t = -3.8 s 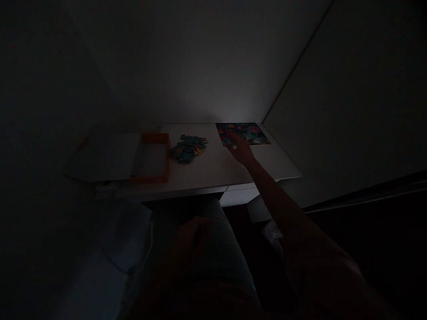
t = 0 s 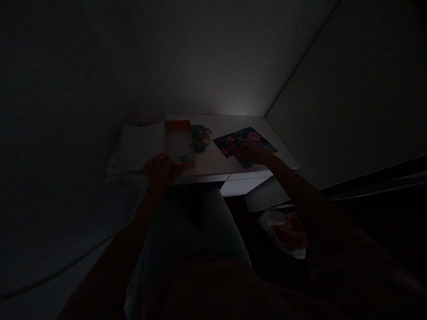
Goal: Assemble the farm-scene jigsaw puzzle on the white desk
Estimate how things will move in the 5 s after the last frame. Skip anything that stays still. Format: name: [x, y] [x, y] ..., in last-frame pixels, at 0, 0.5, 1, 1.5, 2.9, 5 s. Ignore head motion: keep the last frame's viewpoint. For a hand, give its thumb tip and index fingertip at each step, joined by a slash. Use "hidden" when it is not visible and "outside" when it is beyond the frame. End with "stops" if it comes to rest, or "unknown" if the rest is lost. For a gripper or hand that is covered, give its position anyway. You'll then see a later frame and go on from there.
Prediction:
orange-backed puzzle piece: [239, 149] [187, 157] [184, 157] [184, 158] hidden hidden
right hand: [235, 154]/[238, 156] [200, 148]/[194, 142] [246, 173]/[241, 165] [251, 140]/[251, 142] [239, 153]/[242, 151] [249, 133]/[246, 133]

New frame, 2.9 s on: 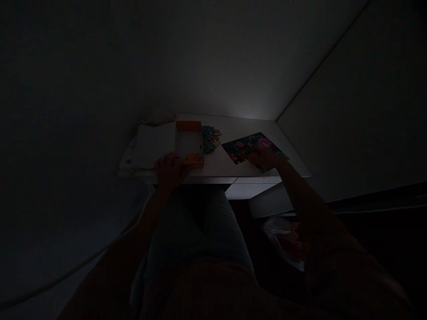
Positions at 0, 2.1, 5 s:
right hand: [247, 157]/[250, 154] [259, 137]/[255, 137] unknown

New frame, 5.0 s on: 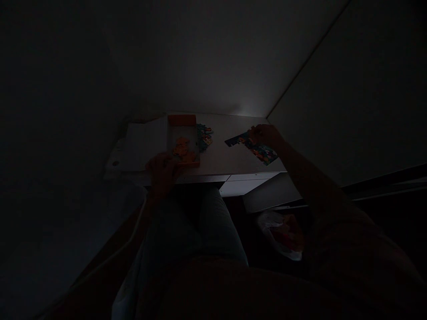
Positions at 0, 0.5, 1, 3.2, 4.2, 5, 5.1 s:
orange box with white hinged lid: [179, 141] [207, 145] [206, 143] stops
assembled colorful jigsaw puzzle: [256, 147] [256, 147] [256, 147] [261, 144] [251, 154] stops
left hand: [182, 165]/[177, 164] [207, 165]/[205, 160] stops

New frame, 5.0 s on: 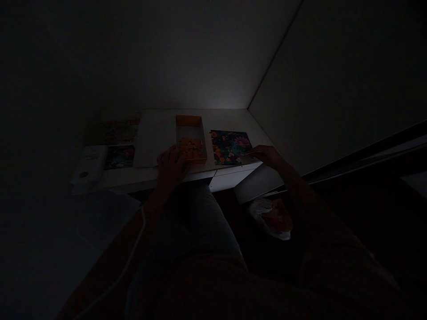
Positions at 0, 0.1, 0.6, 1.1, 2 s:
orange-backed puzzle fragment: [246, 157] [245, 155] [240, 124] [189, 144] hidden
right hand: [250, 154]/[247, 156] [249, 152]/[247, 154] [236, 126]/[241, 128] [212, 130]/[213, 127] [250, 127]/[246, 133]

